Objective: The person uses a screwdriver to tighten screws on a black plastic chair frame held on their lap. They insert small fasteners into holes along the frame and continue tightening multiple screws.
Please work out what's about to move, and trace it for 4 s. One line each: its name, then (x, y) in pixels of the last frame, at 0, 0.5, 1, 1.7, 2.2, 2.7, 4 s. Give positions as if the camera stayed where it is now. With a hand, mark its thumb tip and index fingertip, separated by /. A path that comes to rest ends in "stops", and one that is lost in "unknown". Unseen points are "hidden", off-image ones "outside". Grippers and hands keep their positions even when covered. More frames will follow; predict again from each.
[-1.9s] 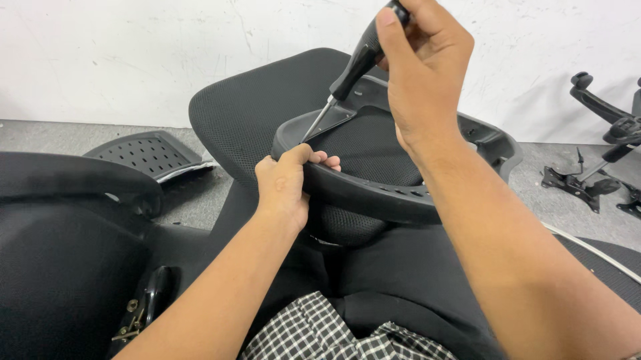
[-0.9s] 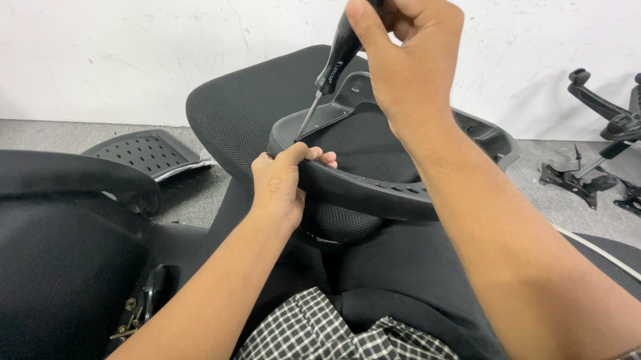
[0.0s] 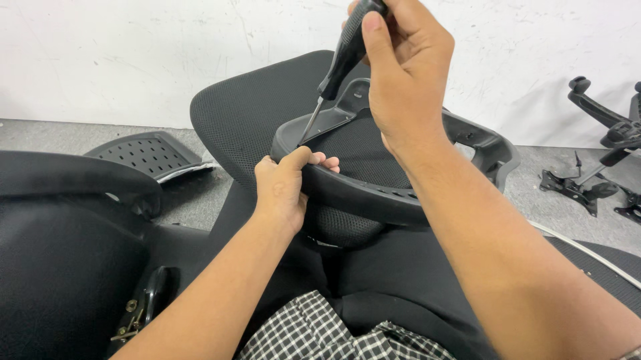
black-handled screwdriver: (339, 69) (335, 75) (332, 75) (343, 83) (335, 82) (336, 86) (332, 81)
right hand: (368, 20)/(359, 0) (346, 28)/outside (350, 37)/outside (352, 42)/outside (339, 23)/(352, 26) (367, 45)/(345, 49) (362, 56)/(335, 57)

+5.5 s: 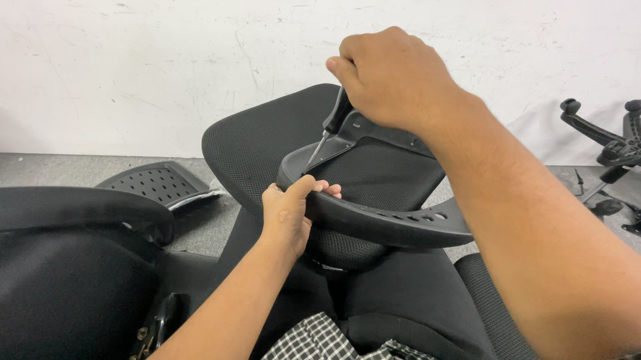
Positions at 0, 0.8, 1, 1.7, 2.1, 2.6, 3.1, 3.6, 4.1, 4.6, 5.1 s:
black-handled screwdriver: (337, 115) (333, 114) (335, 114) (332, 117) (332, 115) (322, 116) (324, 116) (333, 115) (367, 124) (379, 142) (381, 146)
left hand: (317, 181)/(316, 180) (317, 182)/(316, 181) (317, 181)/(317, 181) (315, 180)/(311, 179) (317, 178)/(308, 179) (320, 168)/(310, 175) (314, 167)/(308, 177) (324, 172)/(309, 173) (320, 176)/(311, 176) stops
right hand: (338, 60)/(353, 78) (326, 72)/(350, 76) (351, 72)/(345, 74) (328, 83)/(351, 94) (378, 101)/(332, 97) (311, 76)/(326, 81) (357, 94)/(335, 103) (331, 67)/(343, 73) (378, 95)/(391, 98) (404, 112)/(411, 116) (407, 116)/(415, 120)

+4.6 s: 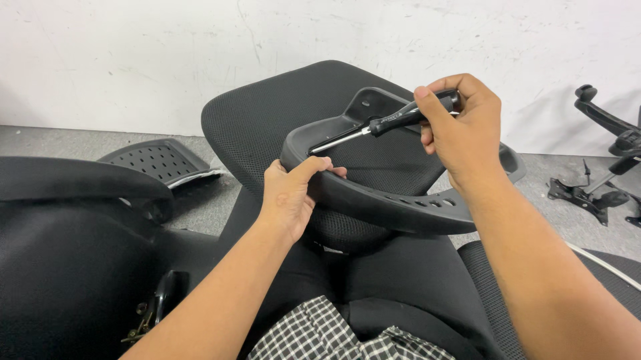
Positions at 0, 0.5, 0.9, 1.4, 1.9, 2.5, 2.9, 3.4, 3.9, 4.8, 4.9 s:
black-handled screwdriver: (389, 122) (391, 125) (401, 137) (390, 119) (387, 115) (383, 110) (365, 82) stops
left hand: (326, 159)/(316, 153) (326, 161)/(315, 154) (326, 160)/(320, 156) (322, 161)/(325, 161) (323, 159)/(325, 159) (323, 160)/(321, 159) (322, 161)/(326, 162) (324, 160)/(319, 160) (325, 159)/(314, 158) (324, 161)/(327, 163) (323, 161)/(324, 163)
right hand: (418, 90)/(425, 95) (421, 94)/(428, 100) (429, 104)/(436, 106) (429, 86)/(431, 80) (421, 82)/(427, 73) (417, 74)/(419, 61) (391, 33)/(390, 11) (388, 25)/outside (392, 40)/outside (393, 40)/(398, 7) (380, 32)/outside

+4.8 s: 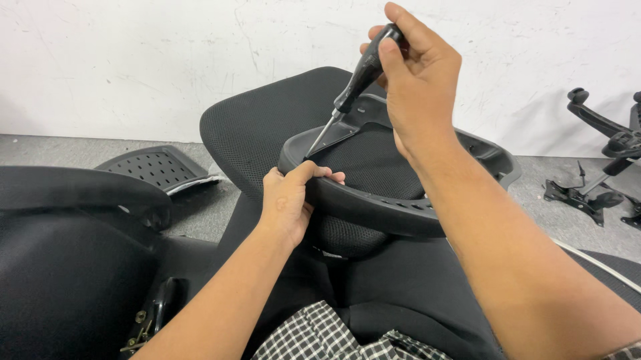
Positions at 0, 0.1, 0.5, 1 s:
left hand: (319, 168)/(322, 169) (318, 167)/(320, 169) (318, 167)/(315, 167) (327, 150)/(313, 159)
right hand: (384, 49)/(388, 18) (370, 42)/(383, 7) (374, 42)/(380, 12) (389, 39)/(382, 4)

